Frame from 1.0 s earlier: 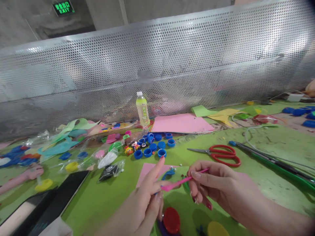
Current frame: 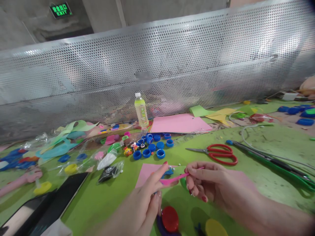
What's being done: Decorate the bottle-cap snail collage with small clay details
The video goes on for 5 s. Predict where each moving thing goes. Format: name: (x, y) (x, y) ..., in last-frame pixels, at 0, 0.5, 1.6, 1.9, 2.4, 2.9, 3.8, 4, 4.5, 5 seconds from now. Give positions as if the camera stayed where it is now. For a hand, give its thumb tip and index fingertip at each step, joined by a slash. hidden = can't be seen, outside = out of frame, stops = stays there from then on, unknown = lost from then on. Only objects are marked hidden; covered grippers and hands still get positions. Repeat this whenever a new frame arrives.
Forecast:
left hand: (160, 192)/(168, 165) (158, 192)/(165, 163) (156, 195)/(171, 180) (158, 195)/(171, 181) (158, 190)/(150, 157) (161, 188)/(151, 156) (165, 192)/(155, 162) (165, 192)/(155, 162) (163, 190)/(155, 162) (155, 188)/(151, 159)
right hand: (186, 170)/(187, 177) (185, 168)/(188, 175) (191, 168)/(193, 175) (190, 171)/(191, 175) (188, 171)/(190, 177) (185, 170)/(188, 180) (185, 173)/(187, 183) (184, 172)/(187, 183) (184, 172)/(186, 182) (186, 170)/(188, 178)

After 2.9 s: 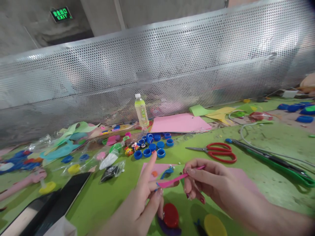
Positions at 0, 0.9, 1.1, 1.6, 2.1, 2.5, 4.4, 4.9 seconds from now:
pink plastic sculpting tool: (179, 178) (180, 180) (179, 180) (179, 180) (179, 175) (172, 187) hidden hidden
left hand: (161, 185)/(151, 155) (164, 188)/(155, 161) (165, 188)/(155, 161) (163, 187)/(155, 161) (155, 186)/(152, 158) (139, 174)/(147, 167) (146, 200)/(160, 207) unknown
right hand: (183, 167)/(187, 177) (183, 170)/(185, 180) (183, 169)/(185, 180) (182, 169)/(185, 179) (185, 168)/(187, 175) (172, 180)/(176, 188) unknown

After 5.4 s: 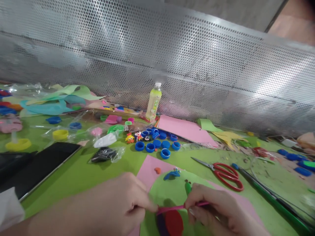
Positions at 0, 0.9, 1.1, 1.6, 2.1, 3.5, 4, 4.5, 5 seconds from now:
pink plastic sculpting tool: (181, 207) (190, 195) (190, 196) (190, 195) (193, 184) hidden hidden hidden (183, 191)
left hand: (141, 205)/(161, 220) (140, 206)/(155, 225) (139, 210)/(157, 234) (140, 207)/(158, 227) (138, 194)/(158, 184) (171, 207)/(165, 165) (167, 210)/(167, 168) (159, 204)/(166, 165) (159, 203)/(171, 176)
right hand: (191, 205)/(188, 216) (197, 193)/(193, 205) (197, 194)/(192, 205) (198, 194)/(190, 202) (202, 188)/(194, 194) unknown

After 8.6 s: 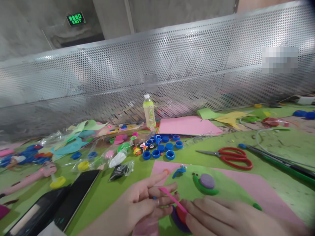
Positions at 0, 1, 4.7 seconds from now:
tiny blue clay bit: (155, 198) (155, 198) (159, 206)
left hand: (169, 201)/(171, 173) (167, 202)/(171, 174) (172, 210)/(166, 171)

